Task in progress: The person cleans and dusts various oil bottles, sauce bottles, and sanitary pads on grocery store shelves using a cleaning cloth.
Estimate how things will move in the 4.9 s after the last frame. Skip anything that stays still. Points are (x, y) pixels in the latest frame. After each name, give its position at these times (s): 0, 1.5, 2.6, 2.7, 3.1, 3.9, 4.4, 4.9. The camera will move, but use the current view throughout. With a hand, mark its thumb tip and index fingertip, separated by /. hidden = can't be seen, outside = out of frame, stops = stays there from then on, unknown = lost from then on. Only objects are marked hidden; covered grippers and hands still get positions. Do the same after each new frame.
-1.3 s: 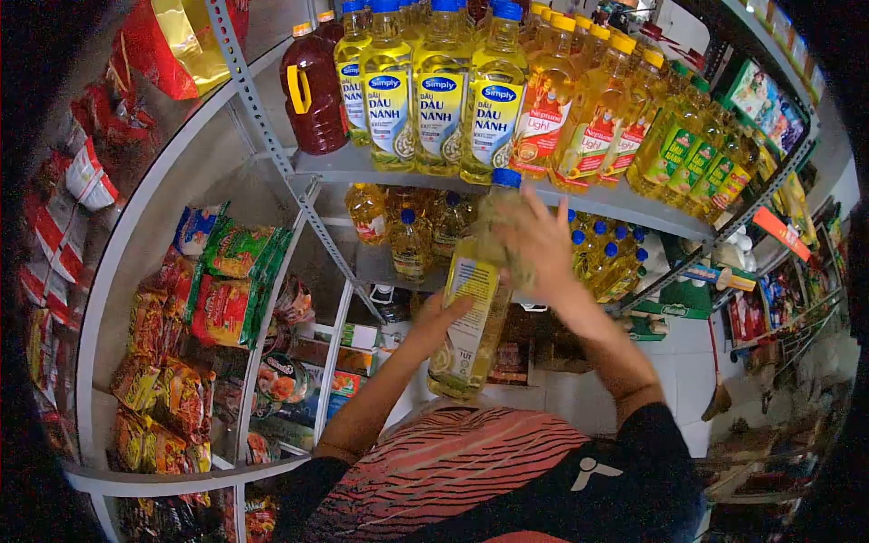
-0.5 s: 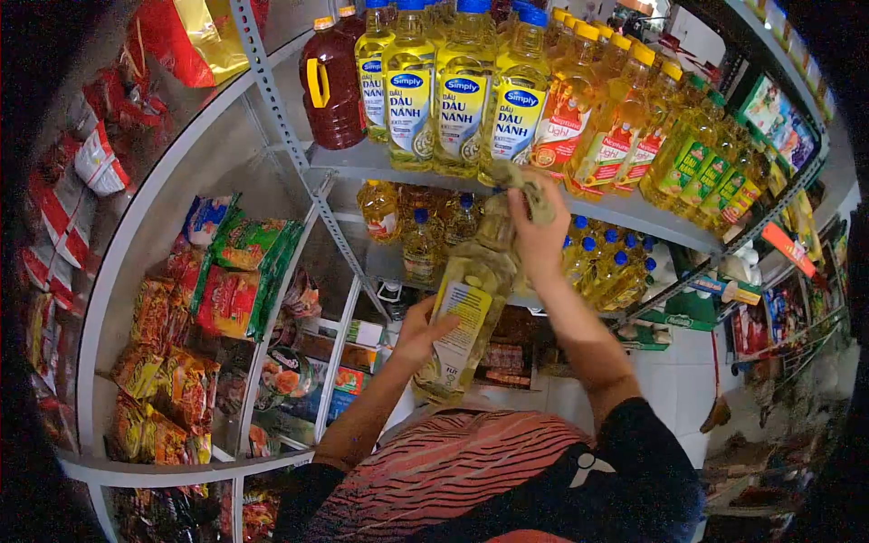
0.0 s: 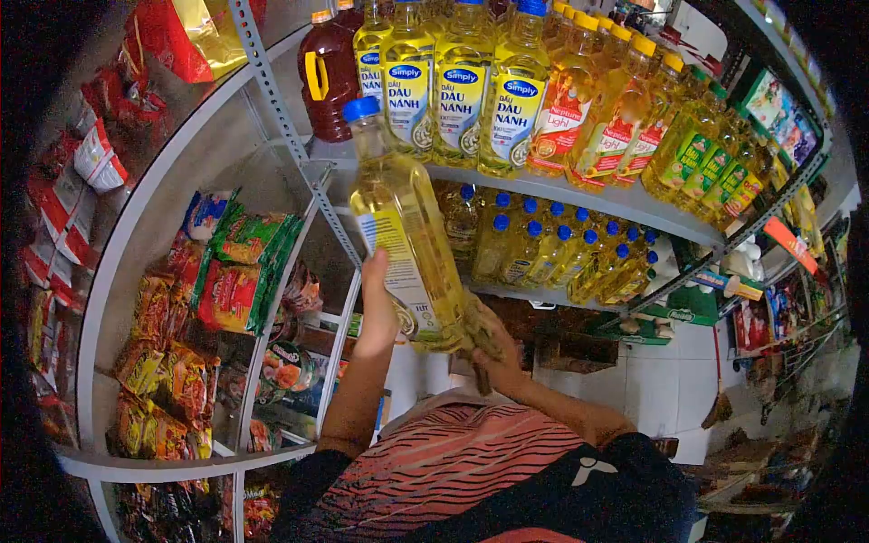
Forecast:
Simply soybean oil bottle with blue cap: (405, 233) (337, 320) (301, 112) (309, 105) (343, 88) (354, 92) (396, 98) (396, 98)
olive green cleaning cloth: (475, 337) (421, 338) (549, 316) (557, 327) (563, 343) (541, 337) (531, 342) (564, 481)
left hand: (371, 250)/(392, 236) (300, 328)/(277, 298) (248, 59)/(244, 53) (268, 47)/(265, 43) (337, 12)/(339, 10) outside (208, 214)/(222, 178) (331, 516)/(387, 538)
right hand: (465, 347)/(469, 315) (424, 295)/(394, 304) (562, 291)/(548, 291) (571, 304)/(557, 303) (581, 322)/(566, 316) (555, 314)/(539, 313) (558, 329)/(543, 324) (589, 500)/(590, 492)

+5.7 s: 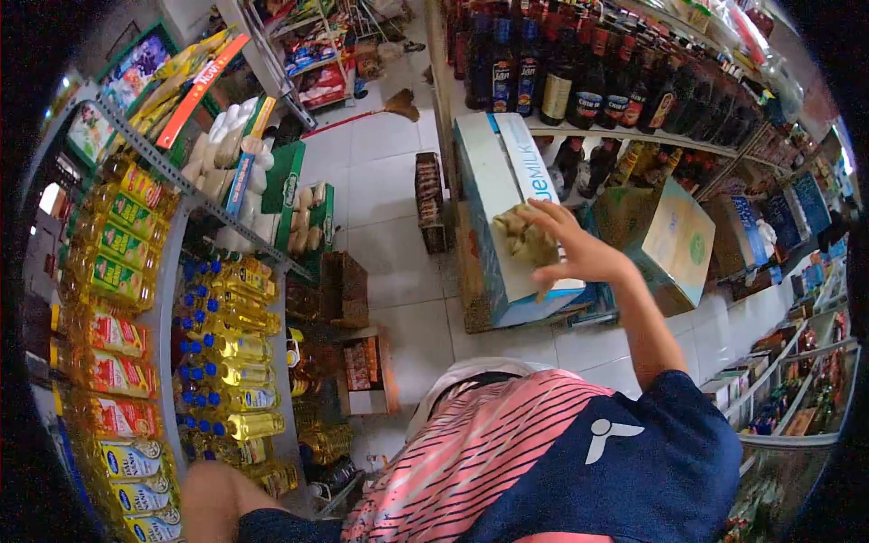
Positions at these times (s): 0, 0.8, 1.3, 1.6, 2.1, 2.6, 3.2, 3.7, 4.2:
olive green cleaning cloth: (527, 239) (533, 238) (533, 238) (524, 238) (499, 186) (512, 228) (487, 221) (486, 266) (451, 239)

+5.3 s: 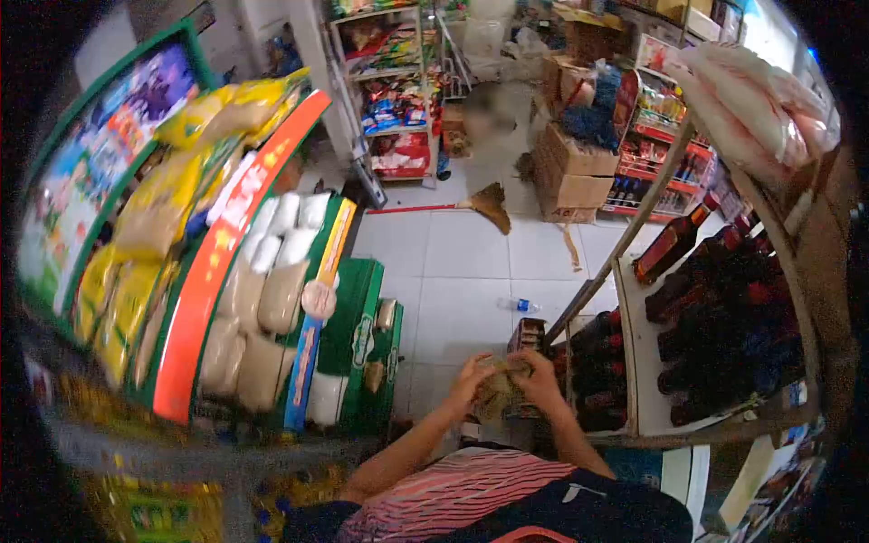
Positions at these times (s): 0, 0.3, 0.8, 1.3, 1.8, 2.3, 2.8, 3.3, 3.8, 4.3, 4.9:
olive green cleaning cloth: (497, 388) (474, 284) (513, 153) (589, 151) (637, 144) (659, 117) (688, 87) (679, 56) (659, 55) (673, 71) (665, 79)
left hand: (483, 363)/(488, 356) (451, 295)/(457, 288) (504, 144)/(508, 143) (588, 143)/(592, 146) (637, 139)/(641, 140) (659, 114)/(663, 109) (643, 62)/(638, 53) (636, 59)/(632, 61) (638, 59)/(635, 61) (637, 59)/(632, 62) (659, 74)/(652, 65)
right hand: (513, 372)/(513, 357) (494, 274)/(496, 263) (516, 158)/(524, 152) (602, 151)/(594, 149) (647, 150)/(641, 144) (667, 119)/(661, 118) (689, 85)/(693, 86) (676, 55)/(681, 55) (659, 58)/(659, 54) (671, 71)/(674, 71) (662, 81)/(664, 80)

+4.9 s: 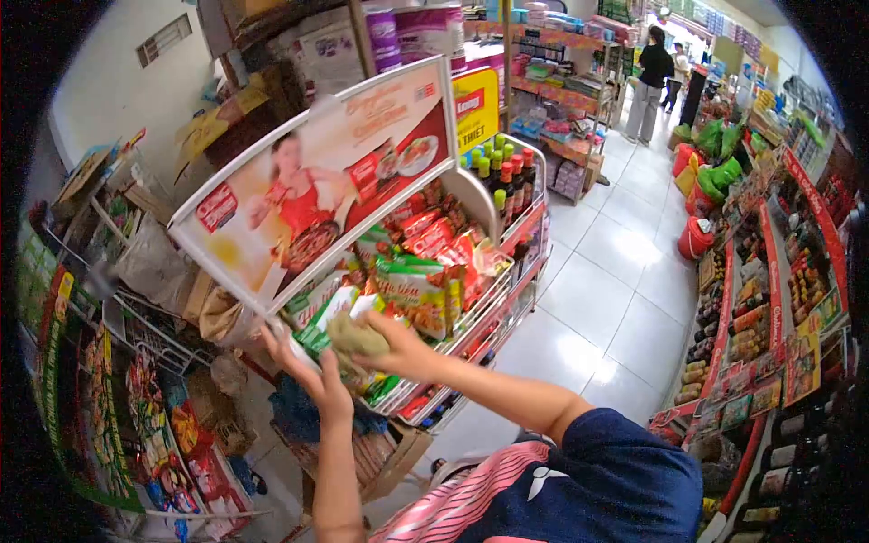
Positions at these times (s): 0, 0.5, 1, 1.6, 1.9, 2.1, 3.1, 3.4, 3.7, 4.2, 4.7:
olive green cleaning cloth: (354, 342) (590, 324) (615, 261) (543, 186) (542, 195) (541, 214) (560, 120) (569, 114) (574, 121) (562, 145) (554, 146)
dark fish sauce bottle with red cap: (527, 179) (527, 179) (527, 179) (527, 179) (527, 179) (526, 179) (574, 147) (582, 152) (587, 154) (576, 146) (584, 124)
left hand: (324, 346)/(279, 328) (591, 323)/(580, 315) (615, 256)/(609, 251) (542, 183)/(527, 179) (542, 193)/(526, 194) (537, 216)/(525, 219) (561, 123)/(550, 114) (587, 124)/(577, 111) (581, 123)/(571, 116) (561, 136)/(557, 138) (555, 142)/(550, 142)
right hand: (354, 361)/(355, 328) (616, 353)/(604, 343) (634, 304)/(630, 300) (571, 185)/(564, 178) (543, 163)/(533, 149) (525, 167)/(518, 156) (570, 132)/(560, 131) (572, 134)/(563, 129) (573, 135)/(565, 131) (577, 130)/(575, 128) (597, 106)/(596, 108)

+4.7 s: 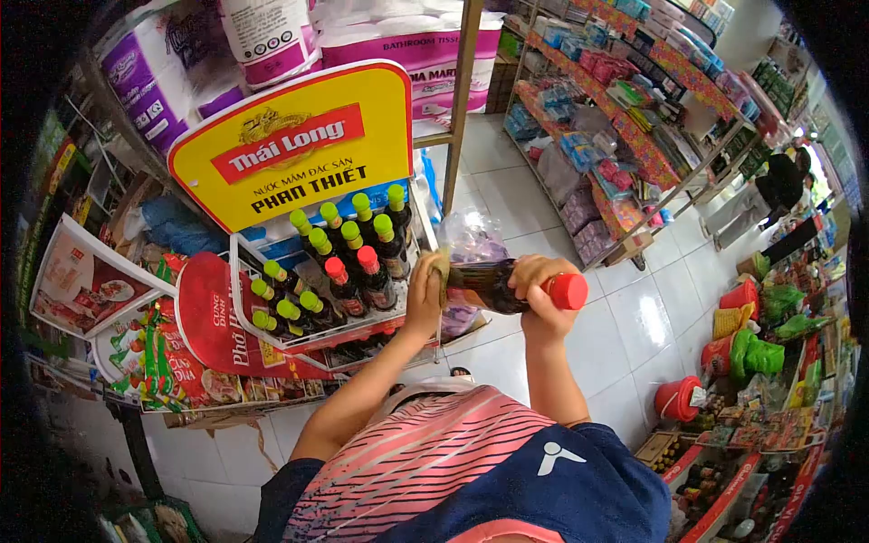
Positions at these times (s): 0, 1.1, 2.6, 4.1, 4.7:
olive green cleaning cloth: (437, 276) (493, 349) (310, 348) (368, 364) (446, 335)
dark fish sauce bottle with red cap: (500, 286) (543, 319) (339, 390) (436, 335) (484, 334)
left hand: (437, 272)/(443, 259) (456, 289)/(484, 290) (296, 333)/(318, 324) (350, 345)/(349, 331) (456, 294)/(473, 297)
right hand: (526, 294)/(535, 287) (636, 314)/(645, 307) (395, 459)/(385, 429) (508, 300)/(506, 284) (591, 308)/(561, 319)

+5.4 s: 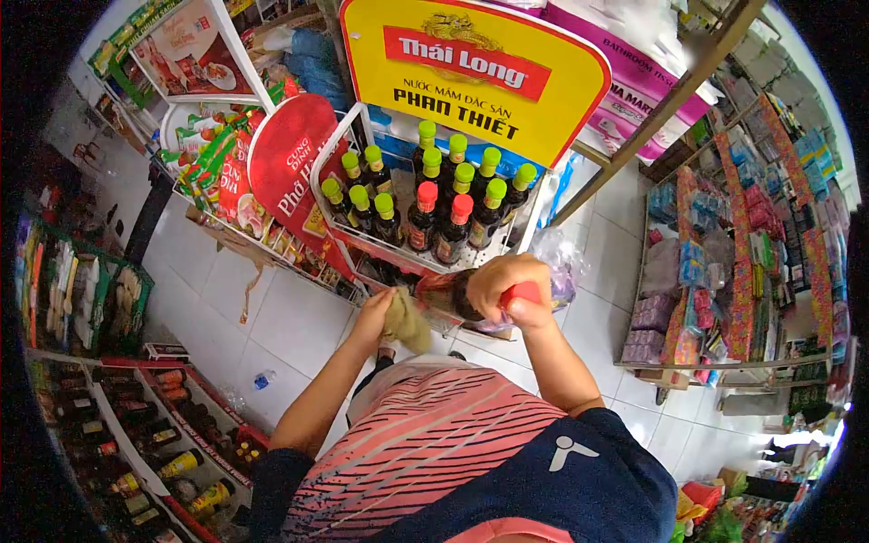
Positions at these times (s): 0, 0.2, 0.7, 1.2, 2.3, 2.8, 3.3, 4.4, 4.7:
olive green cleaning cloth: (405, 320) (370, 331) (362, 315) (419, 286) (482, 342) (481, 317) (444, 253) (478, 328) (551, 323)
dark fish sauce bottle with red cap: (464, 295) (495, 254) (471, 240) (473, 237) (489, 249) stops
dark fish sauce bottle with red cap: (454, 231) (454, 231) (454, 231) (454, 231) (444, 234) (438, 237) (385, 246) (458, 306) (496, 345)
left hand: (389, 289)/(402, 291) (352, 300)/(363, 301) (357, 294)/(356, 290) (422, 285)/(423, 262) (464, 227)/(472, 196) (442, 223)/(437, 220) (346, 240)/(387, 242) (300, 352)/(330, 370) (373, 383)/(383, 370)
right hand: (510, 306)/(500, 308) (528, 243)/(519, 256) (489, 204)/(482, 218) (480, 231)/(497, 224) (468, 348)/(496, 327) (466, 321)/(492, 299) (419, 265)/(439, 217) (527, 283)/(504, 258) (577, 350)/(556, 311)

